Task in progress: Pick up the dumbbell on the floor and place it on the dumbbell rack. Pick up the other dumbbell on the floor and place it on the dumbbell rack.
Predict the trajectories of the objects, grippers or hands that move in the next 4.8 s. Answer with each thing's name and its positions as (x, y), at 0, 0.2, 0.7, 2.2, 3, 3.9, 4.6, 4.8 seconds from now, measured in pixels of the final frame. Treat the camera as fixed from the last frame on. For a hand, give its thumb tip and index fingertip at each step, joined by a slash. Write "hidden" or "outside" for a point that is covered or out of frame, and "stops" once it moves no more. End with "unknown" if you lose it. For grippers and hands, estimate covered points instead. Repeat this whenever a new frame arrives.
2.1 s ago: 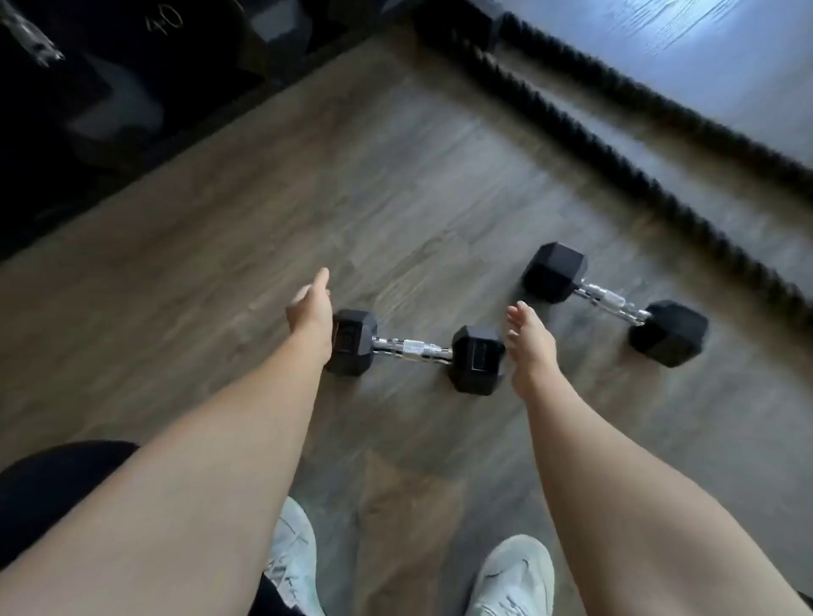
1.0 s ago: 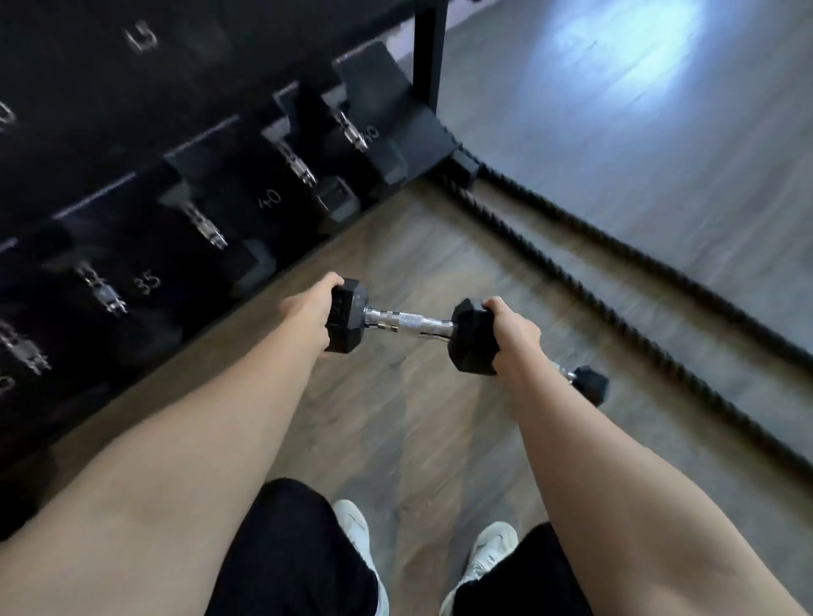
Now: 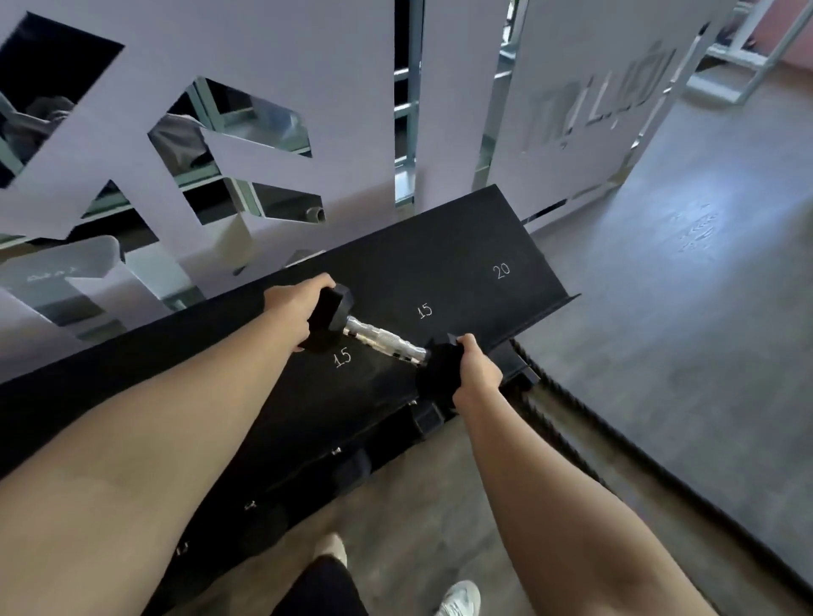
black hex dumbbell with chrome handle: (385, 340) (340, 334) (316, 337) (331, 357) stops
black hex dumbbell with chrome handle: (604, 615) (604, 615) (604, 615) (604, 615) (604, 615) (604, 615) (699, 581) (788, 541)
left hand: (339, 280)/(307, 293) (310, 277)/(290, 288) (298, 290)/(290, 298) (733, 393)/(725, 327) (804, 569)/(753, 518) (580, 563)/(554, 561) (681, 522)/(647, 512) (752, 462)/(698, 452)
right hand: (455, 335)/(456, 350) (401, 339)/(403, 353) (365, 355)/(362, 362) outside outside outside (751, 603)/(745, 615) outside

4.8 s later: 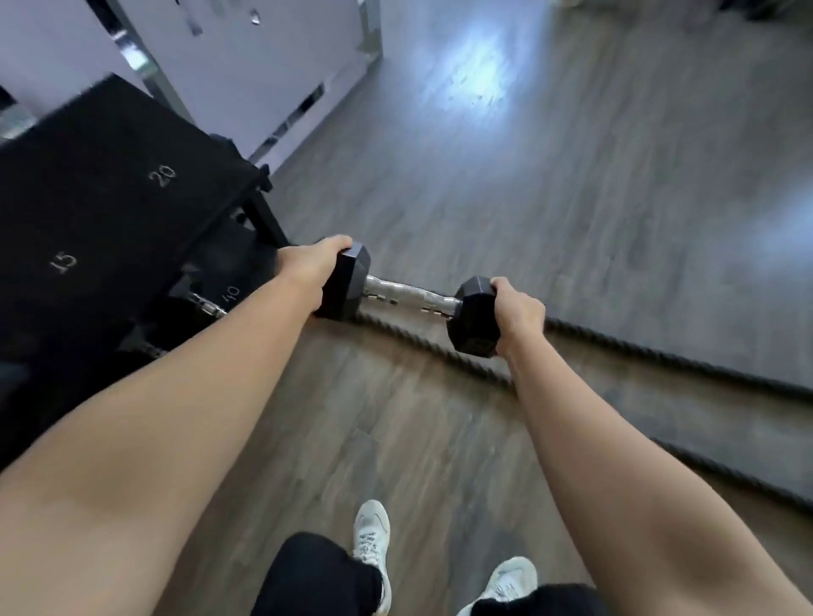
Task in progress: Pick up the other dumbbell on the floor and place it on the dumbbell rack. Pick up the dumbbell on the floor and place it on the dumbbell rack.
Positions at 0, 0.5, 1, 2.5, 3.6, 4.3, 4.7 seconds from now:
black hex dumbbell with chrome handle: (410, 296) outside outside outside stops
left hand: (354, 235)/(325, 254) outside outside outside unknown
right hand: (491, 280)/(487, 297) (155, 63)/(148, 89) outside outside unknown

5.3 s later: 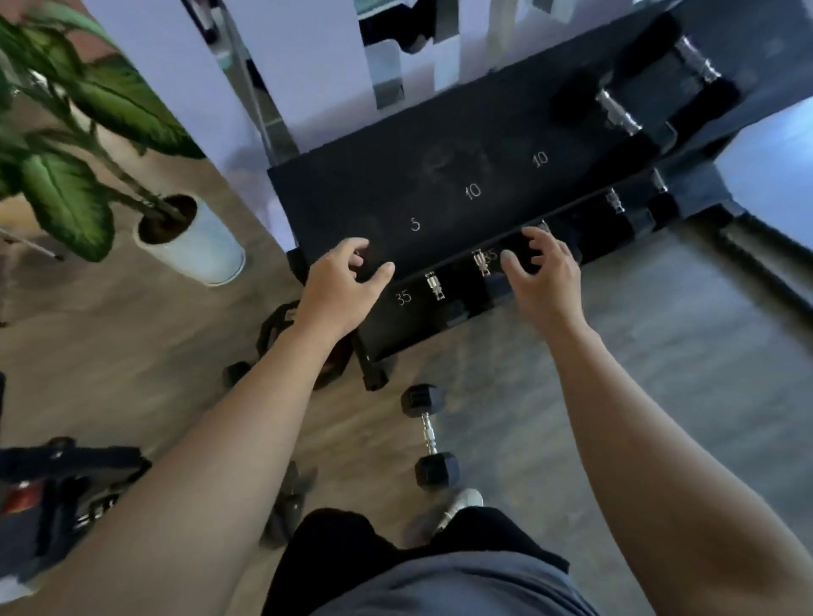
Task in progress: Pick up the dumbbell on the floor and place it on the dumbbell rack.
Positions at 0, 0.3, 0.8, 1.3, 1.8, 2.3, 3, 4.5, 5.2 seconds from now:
large black hex dumbbell with chrome handle: (429, 433) (429, 433) (429, 433) (429, 433) (428, 432) (425, 433) (423, 413) (405, 336) (401, 320)
left hand: (390, 263)/(369, 242) (447, 255)/(435, 237) (456, 338)/(459, 324) (442, 389)/(439, 378) (440, 395)/(434, 395) (437, 397)/(427, 403) (428, 372)/(427, 375) (406, 293)/(395, 297) (397, 307)/(380, 276)
right hand: (505, 253)/(520, 232) (560, 305)/(582, 299) (499, 421)/(507, 433) (460, 459)/(459, 469) (456, 467)/(451, 470) (452, 468)/(447, 470) (456, 447)/(460, 453) (436, 363)/(437, 362) (435, 328)/(449, 330)

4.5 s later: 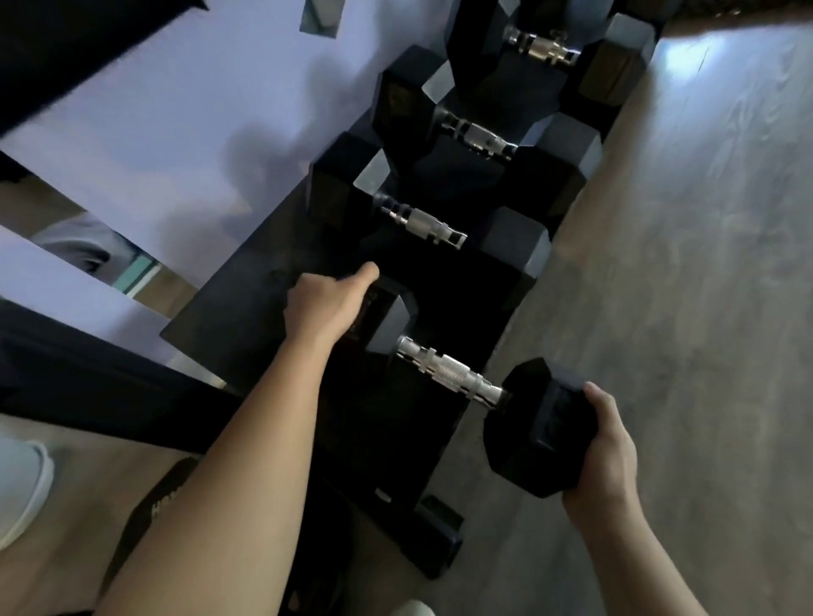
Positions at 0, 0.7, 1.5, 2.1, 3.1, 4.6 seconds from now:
large black hex dumbbell with chrome handle: (448, 371) (410, 311) (373, 316) (376, 317) (340, 313) (350, 329)
left hand: (375, 263)/(355, 301) (377, 308)/(293, 281) (330, 294)/(283, 259) (333, 290)/(258, 253) (307, 276)/(231, 237) (306, 291)/(230, 250)
right hand: (583, 387)/(562, 388) (553, 242)/(569, 254) (508, 307)/(507, 313) (502, 324)/(495, 297) (456, 346)/(446, 323) (485, 313)/(463, 305)

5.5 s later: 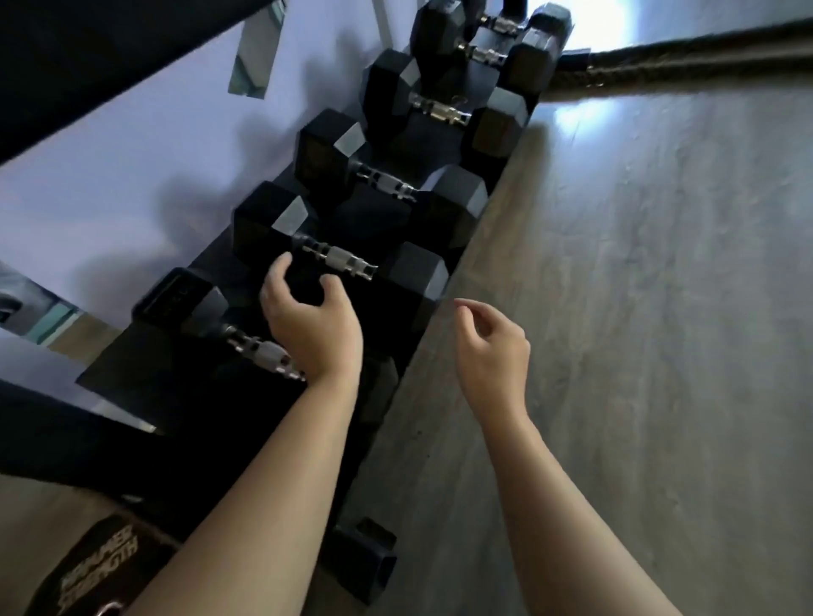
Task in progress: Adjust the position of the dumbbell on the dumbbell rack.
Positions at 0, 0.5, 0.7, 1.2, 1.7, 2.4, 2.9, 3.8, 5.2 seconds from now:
left hand: (319, 276)/(285, 252) outside unknown
right hand: (463, 308)/(450, 300) outside unknown

